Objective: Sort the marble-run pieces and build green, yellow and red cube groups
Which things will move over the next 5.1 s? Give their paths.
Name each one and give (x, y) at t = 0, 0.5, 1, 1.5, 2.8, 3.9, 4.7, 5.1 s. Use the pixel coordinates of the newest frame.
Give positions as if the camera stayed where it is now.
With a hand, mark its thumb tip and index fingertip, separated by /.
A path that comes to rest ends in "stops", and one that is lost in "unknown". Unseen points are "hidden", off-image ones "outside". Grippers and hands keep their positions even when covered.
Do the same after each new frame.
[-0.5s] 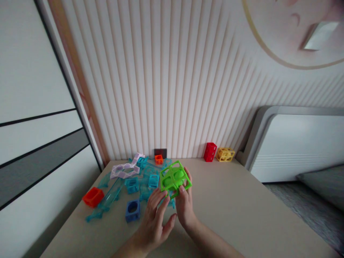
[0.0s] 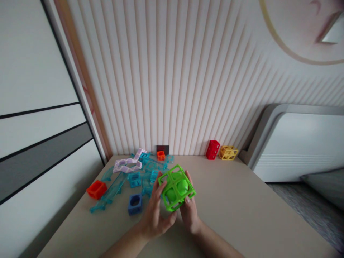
green cube: (171, 199) (168, 197) (165, 197) (166, 210) (170, 242) (170, 244) (170, 245) (170, 242)
green cube: (167, 183) (163, 182) (162, 184) (162, 187) (180, 217) (183, 222) (184, 223) (182, 221)
green cube: (185, 190) (179, 192) (178, 195) (181, 192) (186, 164) (159, 153) (164, 158) (166, 160)
green cube: (179, 175) (175, 176) (174, 180) (179, 176) (175, 165) stops
left hand: (172, 208)/(166, 183) (165, 196)/(156, 178) (164, 191)/(160, 174) (159, 189)/(159, 180) (180, 227)/(185, 209) (184, 235)/(188, 210) (185, 238)/(189, 212) (183, 230)/(187, 208)
right hand: (186, 195)/(186, 172) (186, 189)/(181, 173) (177, 189)/(177, 177) (184, 181)/(180, 174) (176, 160)/(179, 157) (156, 151)/(159, 147) (161, 157)/(163, 156) (173, 149)/(171, 148)

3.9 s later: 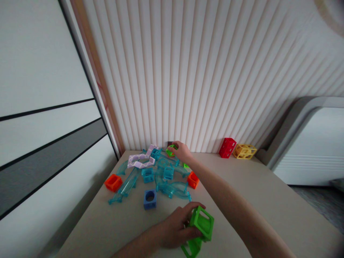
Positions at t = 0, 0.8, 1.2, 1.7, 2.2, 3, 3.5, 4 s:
green cube: (191, 246) (192, 247) (192, 245) (189, 224) (124, 223) (121, 215) (118, 212) (118, 212)
green cube: (202, 223) (203, 225) (200, 222) (186, 195) (184, 181) (180, 181) stops
green cube: (171, 150) (177, 155) (179, 157) stops
left hand: (204, 237)/(205, 211) (204, 239)/(206, 212) (203, 232)/(204, 208) (185, 198)/(184, 182) (126, 213)/(131, 206) (122, 213)/(123, 203) (143, 219)/(149, 209) (218, 243)/(216, 244)
right hand: (168, 148)/(170, 144) (173, 154)/(175, 153) (187, 146)/(183, 145) (190, 203)/(185, 191) (184, 188)/(184, 181) (180, 188)/(178, 178) (218, 157)/(222, 152) (224, 150)/(228, 151)

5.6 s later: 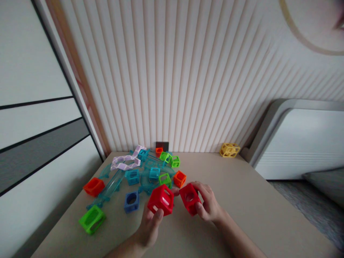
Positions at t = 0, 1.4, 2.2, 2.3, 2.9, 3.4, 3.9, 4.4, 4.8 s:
red cube: (190, 199) (190, 200) (193, 197) (194, 199) (185, 213) (187, 198) (188, 186) (154, 160) (147, 164)
red cube: (159, 201) (178, 220) (168, 210) (167, 209) (155, 228) (175, 246) (174, 228) (173, 212) (174, 209)
red cube: (167, 199) (182, 197) (185, 200) (185, 201) (174, 217) (176, 223) hidden hidden hidden
left hand: (158, 210)/(168, 192) (181, 239)/(183, 209) (167, 218)/(177, 193) (166, 216)/(176, 194) (161, 239)/(162, 210) (174, 246)/(181, 229) (172, 243)/(173, 215) (172, 229)/(172, 204) (174, 222)/(172, 199)
right hand: (197, 204)/(187, 189) (183, 206)/(187, 205) (188, 204)/(183, 187) (188, 206)/(182, 189) (178, 226)/(171, 205) (169, 237)/(163, 214) (191, 180)/(185, 179) (150, 159)/(150, 156) (144, 165)/(146, 162)

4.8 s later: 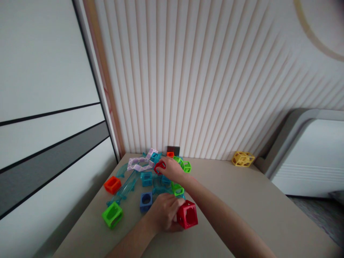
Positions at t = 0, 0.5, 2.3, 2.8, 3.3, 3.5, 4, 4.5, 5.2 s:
red cube: (187, 215) (189, 217) (172, 213) stops
red cube: hidden hidden (126, 156) (128, 155) (130, 156) (131, 156) (134, 155) stops
yellow cube: (246, 161) (246, 161) (246, 161) (246, 161) (246, 162) (244, 162) (221, 166) (198, 191) (197, 198)
yellow cube: (247, 156) (247, 156) (247, 156) (247, 156) (248, 157) (246, 157) (218, 156) (197, 175) (197, 181)
yellow cube: (239, 156) (239, 156) (239, 156) (239, 156) (240, 157) (238, 157) (207, 157) (183, 173) (183, 181)
yellow cube: (238, 161) (238, 161) (238, 161) (238, 161) (238, 162) (236, 163) (209, 168) (183, 190) (182, 198)
left hand: (190, 227)/(187, 204) (192, 225)/(190, 204) (131, 159)/(125, 160) (133, 152)/(124, 159) (135, 158)/(129, 160) (134, 158)/(130, 158) (134, 148)/(133, 143) (178, 179)/(176, 169) (178, 191)/(173, 176)
right hand: (158, 168)/(159, 165) (157, 167)/(158, 165) (204, 197)/(197, 194) (241, 161)/(241, 154) (238, 161)/(241, 158) (237, 160)/(239, 159) (220, 164)/(220, 169) (197, 195)/(196, 185) (198, 191)/(192, 179)

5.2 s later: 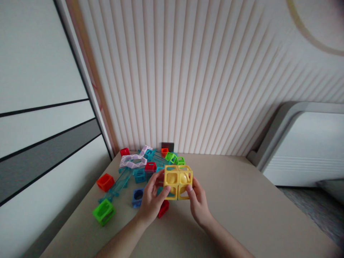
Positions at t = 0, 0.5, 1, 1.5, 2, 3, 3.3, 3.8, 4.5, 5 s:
yellow cube: (185, 175) (186, 176) (185, 175) (188, 177) (187, 176) (184, 175) (183, 177) (182, 181) (162, 164) (166, 166)
yellow cube: (171, 175) (170, 177) (170, 177) (166, 178) (165, 175) (163, 175) (166, 180) (169, 182) (151, 165) (154, 166)
yellow cube: (171, 191) (170, 193) (170, 194) (166, 196) (163, 192) (164, 200) (165, 206) (165, 204) (152, 184) (155, 186)
left hand: (169, 186)/(165, 171) (168, 185)/(170, 171) (167, 184)/(172, 172) (158, 181)/(167, 174) (156, 178)/(165, 171) (157, 184)/(162, 172) (158, 189)/(167, 180) (160, 187)/(164, 175) (146, 171)/(148, 173) (148, 172)/(151, 174)
right hand: (188, 185)/(183, 174) (191, 182)/(184, 177) (189, 180)/(183, 176) (195, 177)/(181, 182) unknown

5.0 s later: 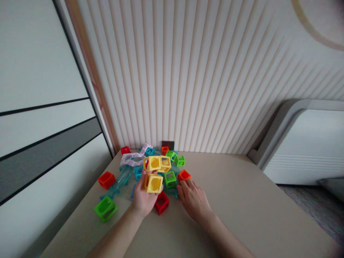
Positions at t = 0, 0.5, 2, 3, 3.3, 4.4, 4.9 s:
yellow cube: (165, 163) (166, 165) (178, 191) (200, 175) (197, 164) (182, 153) (182, 153)
yellow cube: (153, 163) (155, 165) (171, 186) (159, 171) (158, 170) (169, 181) (172, 222)
yellow cube: (154, 183) (155, 185) (164, 211) (156, 192) (156, 192) (161, 201) (142, 230)
left hand: (148, 169)/(151, 172) (148, 170)/(152, 173) (166, 194)/(175, 187) (149, 178)/(159, 172) (149, 176)/(158, 171) (162, 185)/(171, 175) (149, 232)/(156, 210)
right hand: (179, 186)/(179, 188) (180, 186)/(179, 187) (180, 201)/(183, 182) (203, 168)/(199, 169) (198, 155)/(196, 159) (178, 165)/(169, 164) (180, 232)/(173, 210)

